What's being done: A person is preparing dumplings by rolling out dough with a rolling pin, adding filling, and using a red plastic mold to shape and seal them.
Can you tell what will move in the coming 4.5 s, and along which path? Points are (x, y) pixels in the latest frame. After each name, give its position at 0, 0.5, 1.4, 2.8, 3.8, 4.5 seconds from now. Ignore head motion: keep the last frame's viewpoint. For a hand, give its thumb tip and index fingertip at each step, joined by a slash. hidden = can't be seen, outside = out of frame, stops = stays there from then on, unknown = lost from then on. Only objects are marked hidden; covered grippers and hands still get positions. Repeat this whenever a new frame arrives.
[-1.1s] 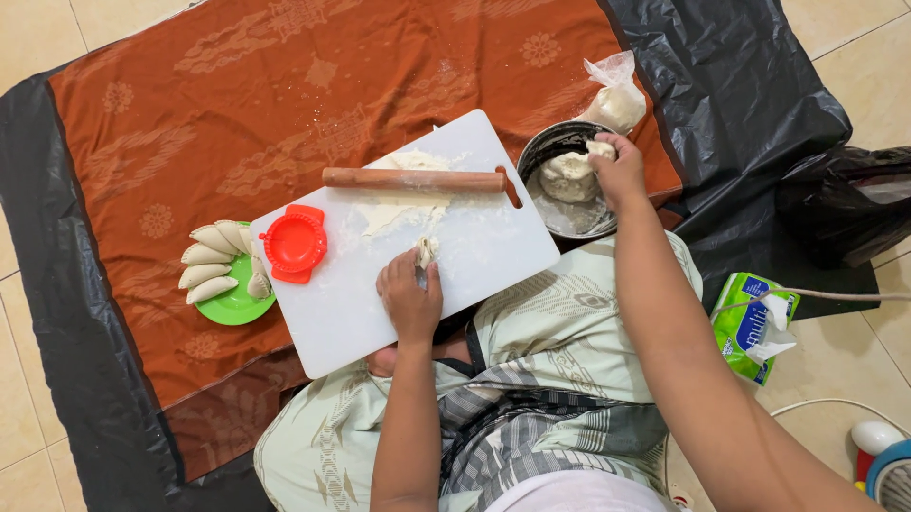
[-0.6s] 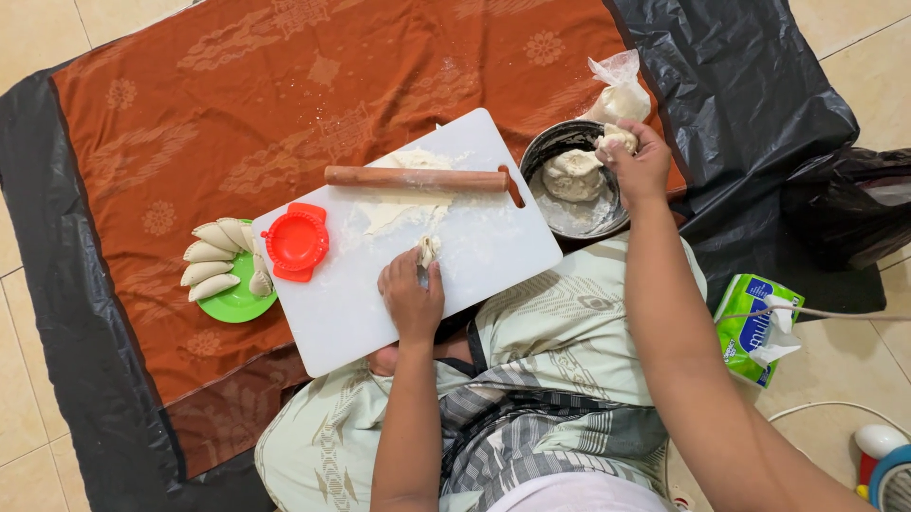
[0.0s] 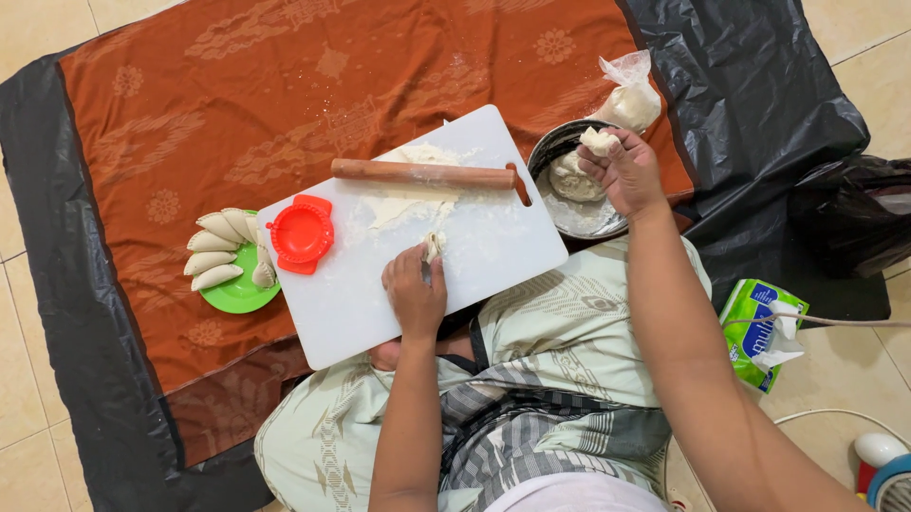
small lump of white dough: (598, 141) (564, 171) (416, 246) (463, 269) (429, 284) (437, 236)
left hand: (440, 257)/(427, 247) (423, 255)/(414, 244) (414, 256)/(397, 241) (417, 279)/(426, 255) (382, 252)/(410, 239) (385, 235)/(391, 245)
right hand: (612, 139)/(606, 131) (567, 156)/(582, 131) (440, 251)/(430, 223) (454, 238)/(461, 248) (430, 262)/(424, 269) (404, 245)/(435, 233)

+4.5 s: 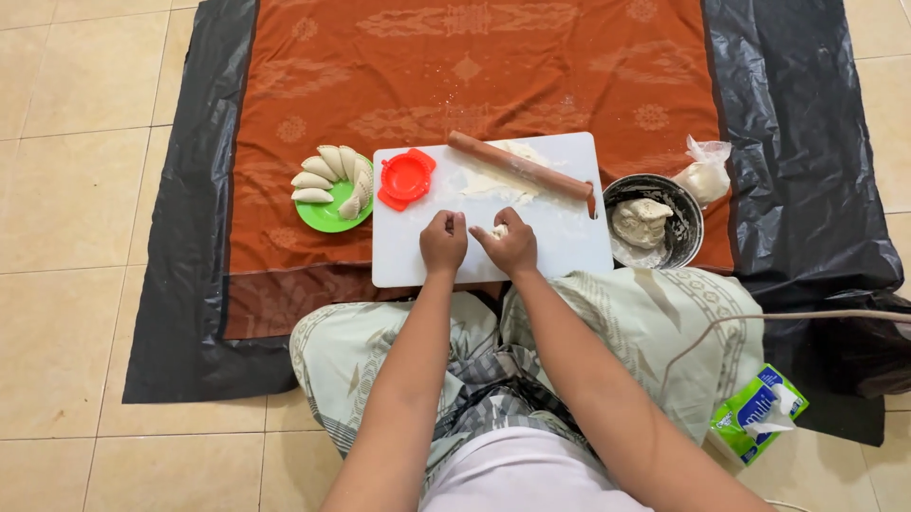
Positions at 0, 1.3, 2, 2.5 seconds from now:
small lump of white dough: (500, 230) (523, 227) (503, 249) (533, 259)
left hand: (459, 214)/(460, 226) (484, 214)/(482, 226) (491, 215)/(505, 241) (497, 237)/(514, 250)
right hand: (472, 227)/(498, 228) (516, 241)/(539, 206) (525, 258)/(522, 229) (510, 255)/(525, 261)

